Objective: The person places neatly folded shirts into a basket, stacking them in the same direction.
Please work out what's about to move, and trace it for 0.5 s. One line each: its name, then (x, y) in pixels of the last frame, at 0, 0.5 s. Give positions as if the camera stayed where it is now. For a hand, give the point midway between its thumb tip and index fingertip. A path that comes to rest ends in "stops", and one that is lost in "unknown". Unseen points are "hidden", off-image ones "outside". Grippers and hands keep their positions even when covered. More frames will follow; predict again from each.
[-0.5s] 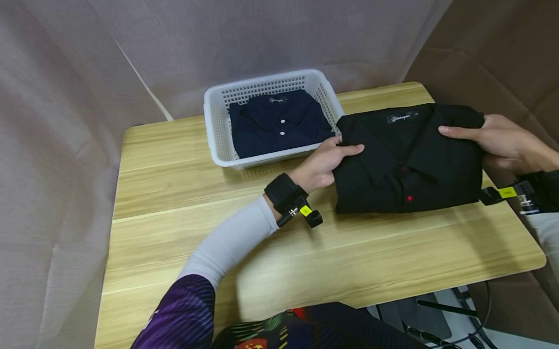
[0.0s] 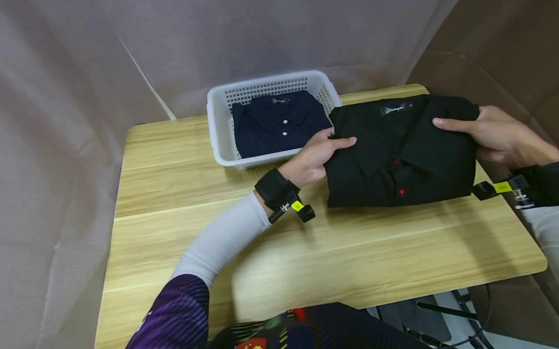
folded black polo shirt: (402, 151) (389, 144)
left hand: (364, 137) (352, 131)
right hand: (442, 124) (430, 121)

